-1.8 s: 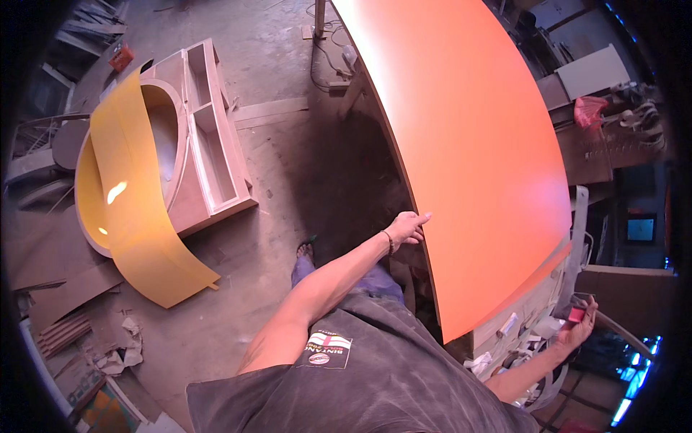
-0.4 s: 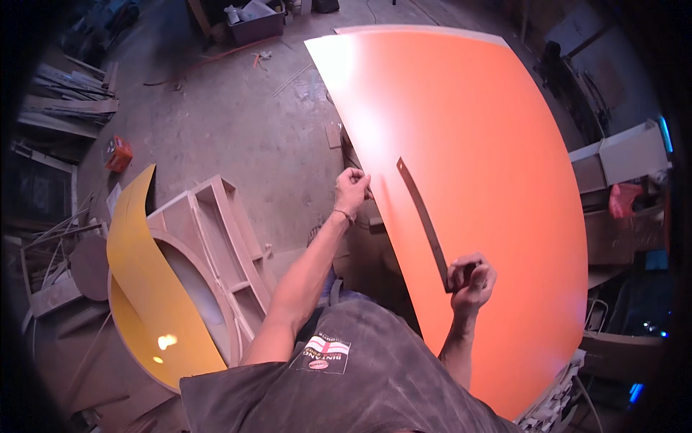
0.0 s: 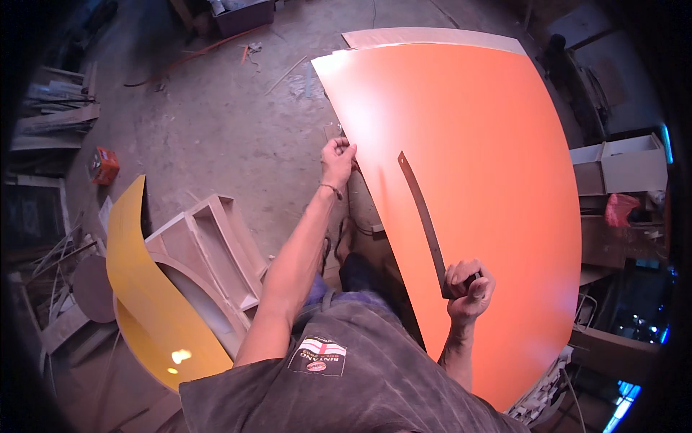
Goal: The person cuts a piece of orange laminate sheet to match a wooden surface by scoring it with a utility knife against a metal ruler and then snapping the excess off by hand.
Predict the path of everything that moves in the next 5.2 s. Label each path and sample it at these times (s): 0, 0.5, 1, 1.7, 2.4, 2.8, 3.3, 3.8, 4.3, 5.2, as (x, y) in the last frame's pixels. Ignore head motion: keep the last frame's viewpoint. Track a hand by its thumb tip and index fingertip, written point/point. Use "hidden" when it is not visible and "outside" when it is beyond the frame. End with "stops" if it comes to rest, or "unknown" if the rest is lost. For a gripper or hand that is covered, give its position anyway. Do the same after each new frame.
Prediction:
long metal ruler: (426, 222) (385, 58) (316, 28) (316, 56) (317, 57) (315, 54) (315, 66) (314, 65) (316, 73) (306, 70)
left hand: (354, 143)/(352, 143) (308, 72)/(309, 74) (307, 45)/(319, 69) (314, 56)/(318, 72) (317, 55)/(320, 71) (318, 55)/(322, 71) (319, 64)/(329, 82) (320, 62)/(327, 82) (322, 70)/(336, 85) (337, 111)/(339, 117)
right hand: (487, 284)/(459, 284) (435, 95)/(418, 122) (332, 36)/(335, 61) (308, 47)/(318, 57) (321, 50)/(326, 63) (321, 37)/(324, 59) (322, 53)/(326, 74) (325, 47)/(330, 65) (324, 52)/(328, 71) (318, 65)/(323, 81)

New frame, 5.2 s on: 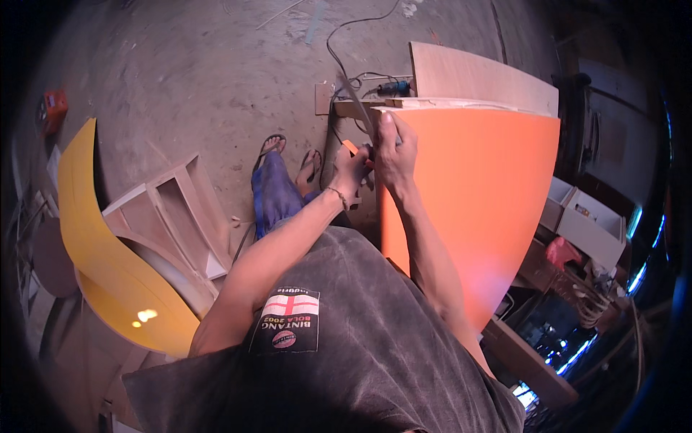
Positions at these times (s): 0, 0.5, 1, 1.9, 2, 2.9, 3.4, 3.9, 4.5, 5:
long metal ruler: (360, 108) (389, 147) (386, 160) (382, 185) (392, 194) (389, 206) (385, 244) (382, 247) (371, 233) (386, 269)
left hand: (369, 148)/(369, 156) (332, 90)/(326, 95) (351, 68)/(356, 92) (351, 94)/(353, 114) (361, 99)/(364, 121) (352, 115)/(356, 136) (358, 144)/(361, 148) (346, 161)/(358, 174) (343, 167)/(350, 172) (361, 185)/(366, 190)
right hand: (384, 116)/(378, 136) (427, 163)/(416, 188) (426, 198)/(413, 217) (415, 225)/(406, 240) (428, 248)/(415, 260) (418, 264)/(409, 275) (410, 290)/(404, 301) (399, 292)/(398, 304) (386, 274)/(384, 281) (403, 315)/(400, 322)

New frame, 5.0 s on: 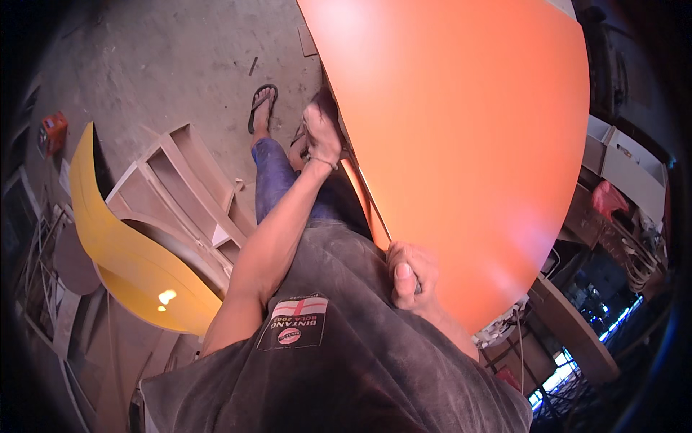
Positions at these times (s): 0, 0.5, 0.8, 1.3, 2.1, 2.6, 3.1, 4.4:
long metal ruler: (367, 189) (348, 170) (364, 189) (374, 219) (386, 242) (381, 246) (396, 263) (388, 275)
left hand: (321, 85)/(335, 94) (310, 86)/(320, 89) (329, 95)/(336, 98) (342, 145)/(342, 135) (367, 161)/(368, 165) (362, 177)/(364, 180) (371, 178)/(370, 181) (369, 215)/(372, 217)
right hand: (395, 261)/(395, 274) (367, 222)/(369, 233) (395, 260)/(395, 271) (396, 268)/(396, 278) (411, 304)/(409, 312) (393, 287)/(393, 293) (414, 318)/(411, 321) (397, 315)/(398, 319)

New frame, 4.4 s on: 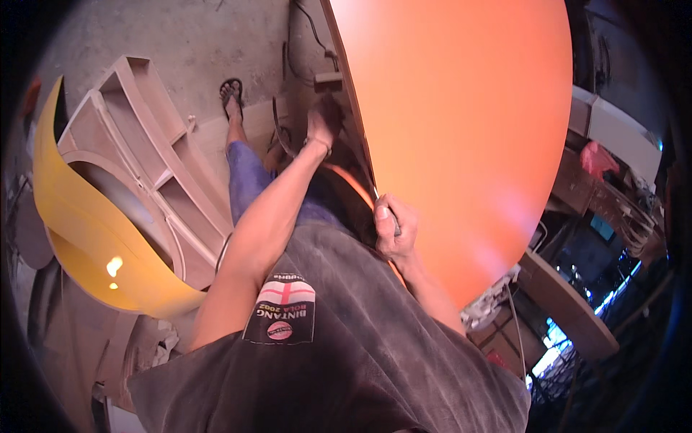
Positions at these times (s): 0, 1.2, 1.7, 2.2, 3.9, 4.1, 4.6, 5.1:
long metal ruler: (362, 165) (375, 177) (380, 233) (381, 203) (392, 275) (383, 264) (392, 284) (383, 276)
left hand: (335, 97)/(340, 106) (333, 88)/(334, 98) (355, 152)/(360, 146) (347, 116)/(348, 119) (374, 204)/(378, 198) (368, 203)/(366, 198) (375, 219)/(379, 209) (373, 220)/(372, 212)
right hand: (381, 209)/(382, 223) (402, 238)/(399, 247) (399, 283)/(399, 290) (408, 262)/(403, 268) (409, 314)/(405, 317) (396, 294)/(393, 299) (408, 321)/(406, 324) (394, 311)/(393, 314)

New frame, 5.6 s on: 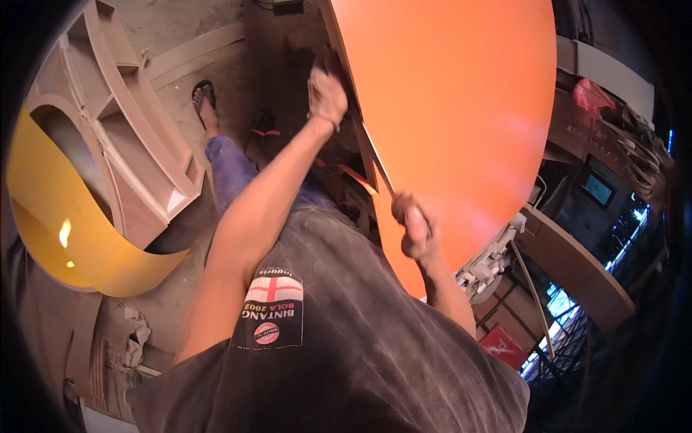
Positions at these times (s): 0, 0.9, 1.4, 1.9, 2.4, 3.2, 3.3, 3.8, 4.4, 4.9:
long metal ruler: (373, 152) (354, 145) (385, 224) (373, 198) (385, 228) (376, 225) (386, 228) (382, 244) (395, 277) (393, 279)
left hand: (330, 54)/(335, 58) (305, 65)/(312, 65) (357, 144)/(360, 132) (356, 127)/(356, 110) (353, 138)/(353, 128) (342, 146)/(351, 142) (350, 140)/(361, 138) (356, 176)/(373, 176) (370, 215)/(371, 203) (370, 219)/(376, 210)
right hand: (408, 205)/(407, 220) (386, 209)/(384, 220) (412, 276)/(411, 285) (394, 246)/(391, 254) (410, 273)/(405, 278) (398, 263)/(395, 267) (409, 271)/(404, 276) (398, 279)/(396, 282) (415, 319)/(413, 317) (411, 315)/(409, 316)

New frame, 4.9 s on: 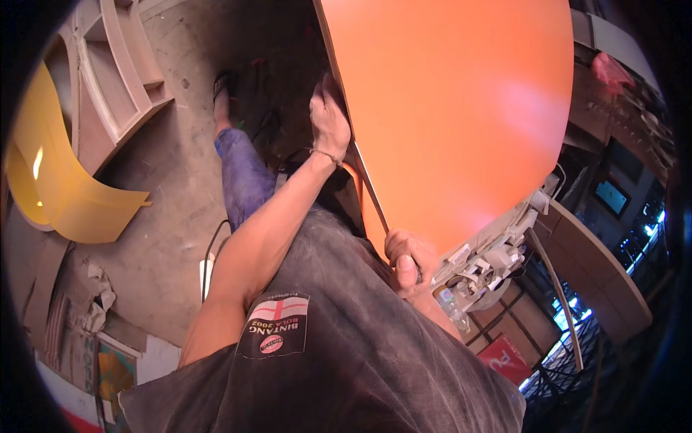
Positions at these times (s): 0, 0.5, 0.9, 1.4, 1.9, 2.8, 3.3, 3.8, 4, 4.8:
long metal ruler: (367, 182) (359, 162) (366, 212) (367, 206) (375, 242) (371, 243) (371, 257) stops
left hand: (327, 76)/(344, 81) (320, 68)/(338, 78) (328, 112)/(351, 117) (335, 114)/(351, 118) (346, 151)/(364, 153) (346, 157)/(359, 159) (346, 177)/(359, 187) (345, 178)/(358, 189) (353, 178)/(361, 184) (349, 188)/(360, 201)
right hand: (400, 255)/(397, 265) (390, 231)/(386, 242) (387, 273)/(389, 278) (394, 271)/(389, 279) (391, 296)/(394, 301) (387, 285)/(386, 287) (382, 295)/(386, 297) (383, 298)/(385, 300) (385, 300)/(386, 301) (379, 302)/(381, 303)

